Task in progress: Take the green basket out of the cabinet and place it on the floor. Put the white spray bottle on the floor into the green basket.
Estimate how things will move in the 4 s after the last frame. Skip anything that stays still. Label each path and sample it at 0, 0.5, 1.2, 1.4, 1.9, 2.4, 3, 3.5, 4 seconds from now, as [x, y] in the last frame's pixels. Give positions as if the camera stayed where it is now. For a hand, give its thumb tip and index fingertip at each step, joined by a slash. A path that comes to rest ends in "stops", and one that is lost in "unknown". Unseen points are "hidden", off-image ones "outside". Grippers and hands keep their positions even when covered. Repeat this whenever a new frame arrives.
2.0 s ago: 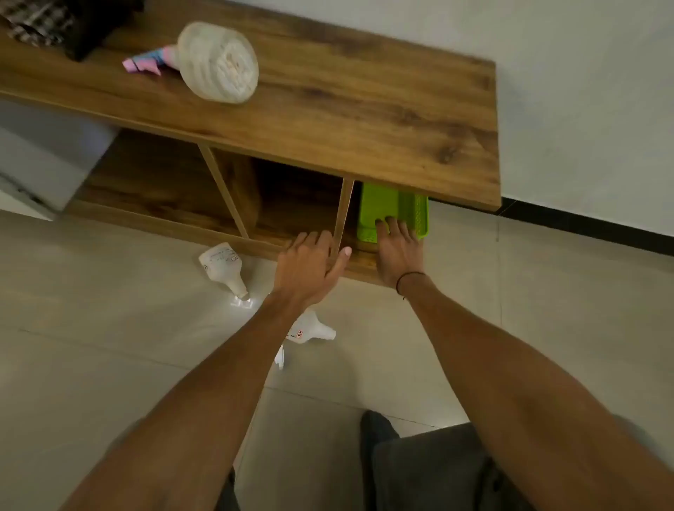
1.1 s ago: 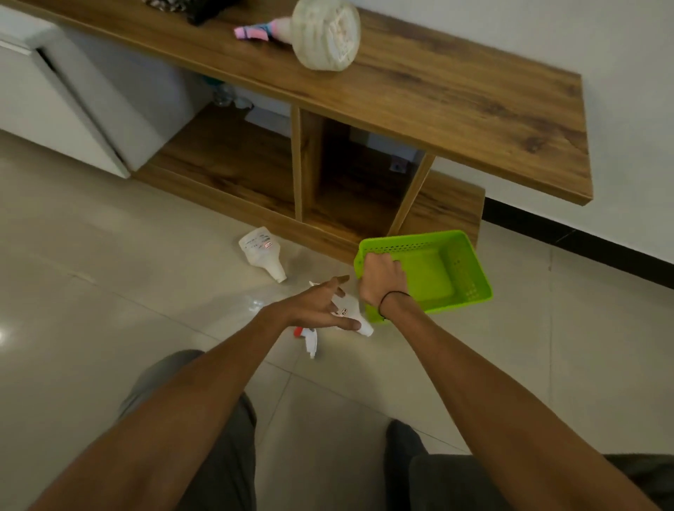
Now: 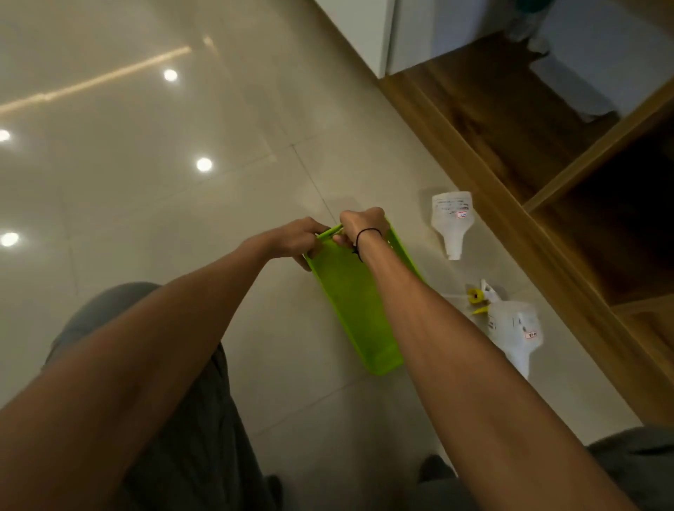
white plastic bottle: [516, 331] [516, 331] [516, 331] [516, 331] [445, 393] [500, 274] [433, 248] [412, 231] [414, 218]
white spray head with red collar: [445, 333] [445, 333] [445, 333] [445, 333] [445, 333] [445, 333] [445, 333] [463, 309] [510, 320]
left hand: [307, 254]/[332, 252] [310, 249]/[320, 245] [408, 226]/[406, 227] [427, 238]/[424, 240] [462, 261]/[460, 264] [501, 291]/[505, 229] [449, 219]/[439, 225] [418, 204]/[409, 208] [416, 189]/[405, 198]
right hand: [347, 225]/[347, 229] [347, 226]/[345, 237] [433, 244]/[444, 254] [449, 340]/[469, 323] [451, 427]/[442, 361] [483, 242]/[496, 253] [462, 305]/[472, 309] [460, 306]/[469, 297] [504, 316]/[506, 318]

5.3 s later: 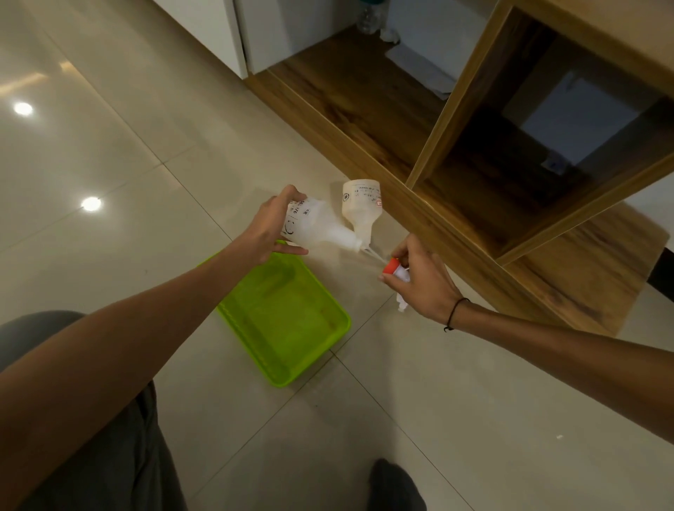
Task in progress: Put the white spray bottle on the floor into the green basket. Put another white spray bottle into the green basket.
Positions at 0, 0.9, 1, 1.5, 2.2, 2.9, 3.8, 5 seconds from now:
white plastic bottle: [317, 224] [327, 229] [326, 230] [333, 216] [327, 225] [330, 234] [271, 259] [273, 250]
white spray head with red collar: [399, 276] [388, 260] [385, 261] [391, 245] [386, 244] [392, 261] [318, 222] [259, 227]
left hand: [301, 197]/[310, 205] [317, 223]/[321, 209] [309, 240]/[323, 209] [314, 247]/[327, 180] [316, 218]/[318, 218] [306, 250]/[324, 209] [264, 287]/[266, 237] [235, 184]/[256, 172]
right hand: [381, 276]/[396, 257] [370, 249]/[372, 257] [372, 246]/[371, 260] [365, 241]/[389, 254] [360, 247]/[389, 252] [363, 259]/[387, 267] [302, 239]/[299, 218] [316, 187]/[324, 184]

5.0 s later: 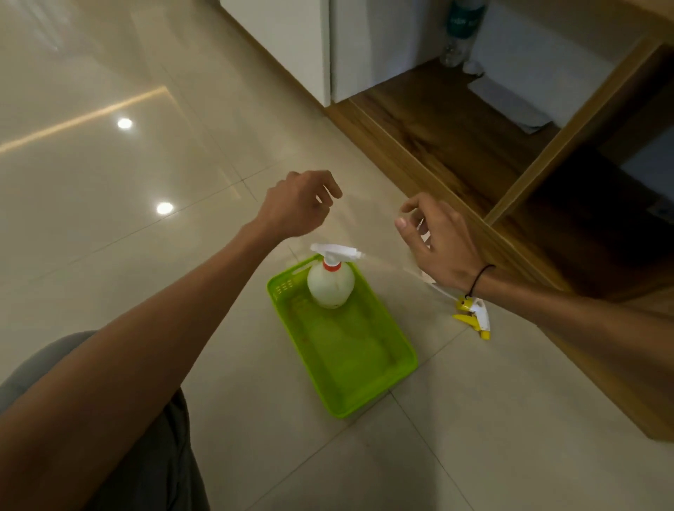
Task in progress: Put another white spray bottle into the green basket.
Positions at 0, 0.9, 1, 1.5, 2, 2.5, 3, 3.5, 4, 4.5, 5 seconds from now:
white plastic bottle: [423, 230] [441, 238] [442, 239] [451, 249] [452, 251] [456, 255] [456, 254] [452, 257] [452, 269] [476, 271] [477, 286]
yellow and white spray head: [476, 316] [474, 315] [470, 313] [517, 359] [542, 378] [547, 380] [513, 344] [483, 323] [497, 321] [529, 337] [556, 338]
left hand: [316, 207]/[337, 197] [428, 238]/[434, 207] [437, 242]/[434, 207] [470, 241]/[438, 211] [453, 228]/[434, 223] [459, 230]/[438, 219] [456, 230]/[439, 222] [447, 236]/[435, 238] [463, 232]/[432, 244] [462, 267]/[474, 241] [473, 286]/[481, 271]
right hand: [399, 217]/[405, 215] [469, 304]/[470, 291] [465, 311]/[468, 299] [509, 346]/[516, 339] [536, 364]/[541, 358] [541, 364]/[547, 360] [503, 327]/[520, 330] [472, 309]/[483, 311] [478, 305]/[489, 303] [505, 308]/[507, 321] [519, 316]/[526, 324]

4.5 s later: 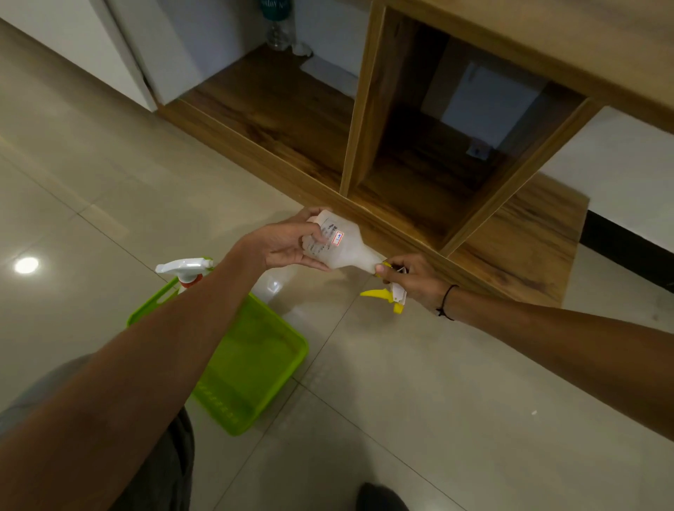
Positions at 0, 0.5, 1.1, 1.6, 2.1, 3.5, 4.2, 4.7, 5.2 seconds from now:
white plastic bottle: [340, 243] [341, 257] [346, 250] [348, 259] [350, 255] [249, 306] [248, 320] stops
yellow and white spray head: [394, 289] [408, 282] [410, 265] [409, 269] [407, 267] [236, 277] [224, 302] [225, 302] [211, 298]
left hand: [326, 244]/[333, 216] [336, 259]/[345, 243] [351, 238]/[341, 221] [332, 286]/[350, 242] [336, 284]/[342, 233] [271, 329]/[217, 295] [270, 344]/[218, 319] [257, 340]/[202, 319] [232, 342]/[179, 333]
right hand: [375, 269]/[379, 280] [382, 274]/[392, 278] [386, 257]/[397, 259] [388, 267]/[398, 266] [385, 264]/[391, 251] [228, 301]/[242, 277] [229, 315]/[235, 304] [225, 319]/[233, 299] [175, 321]/[225, 279]

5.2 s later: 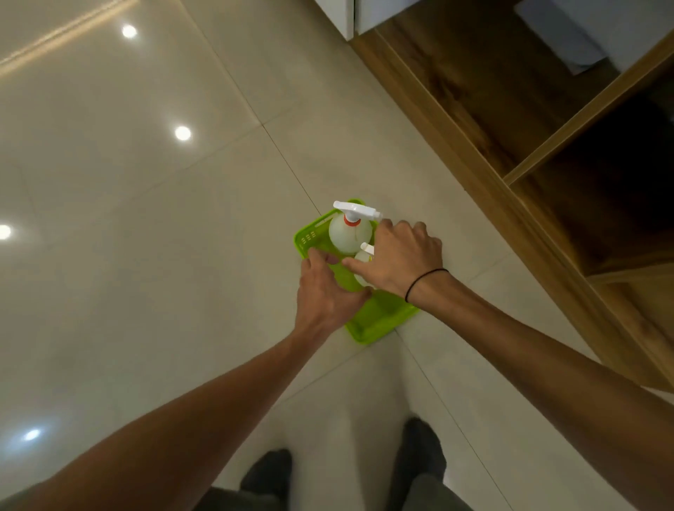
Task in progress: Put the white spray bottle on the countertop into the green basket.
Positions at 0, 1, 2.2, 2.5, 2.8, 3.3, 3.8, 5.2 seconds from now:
white spray bottle with pink and blue trigger: hidden outside [562, 51] [430, 154] [392, 212] [423, 215] [391, 254] [366, 308]
left hand: [371, 287]/[333, 264] outside outside/[527, 119] [519, 203]/[421, 174] [374, 151]/[359, 206] [452, 201]/[381, 220] [445, 320]/[360, 266] [373, 342]/[369, 323]
right hand: [340, 259]/[379, 235] outside outside outside/[427, 44] [408, 45]/[402, 97] [421, 75]/[418, 91] [381, 158]/[394, 162] [377, 314]/[383, 301]

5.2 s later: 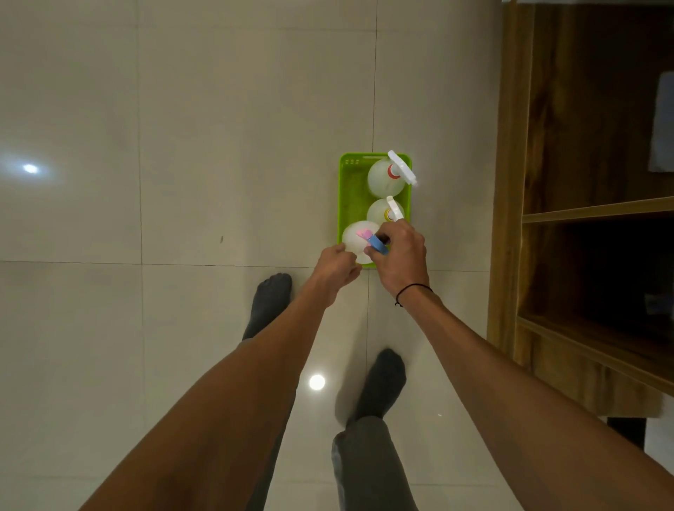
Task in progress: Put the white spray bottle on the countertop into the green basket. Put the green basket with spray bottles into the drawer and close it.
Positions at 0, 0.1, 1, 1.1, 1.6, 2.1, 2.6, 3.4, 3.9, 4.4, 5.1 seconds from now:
green plastic basket: [363, 205] [363, 205] [363, 205] [363, 205] [368, 208] [370, 208] [388, 162] [428, 54] [423, 81] [421, 83] outside
white spray bottle with pink and blue trigger: [362, 241] [361, 242] [356, 255] stops
left hand: [351, 265]/[356, 252] [350, 263]/[355, 251] [329, 235]/[331, 233] [335, 229]/[333, 227] [350, 218]/[341, 216] [346, 224]/[345, 216] [359, 172]/[355, 164] [399, 68]/[389, 67] [398, 95]/[393, 92] [393, 92]/[387, 93] outside
right hand: [367, 249]/[377, 244] [364, 249]/[374, 245] [401, 216]/[414, 223] [408, 210]/[425, 218] [399, 217]/[405, 215] [410, 233]/[403, 225] [441, 194]/[430, 181] [483, 73]/[472, 68] [464, 103]/[457, 96] [459, 113]/[454, 103] outside

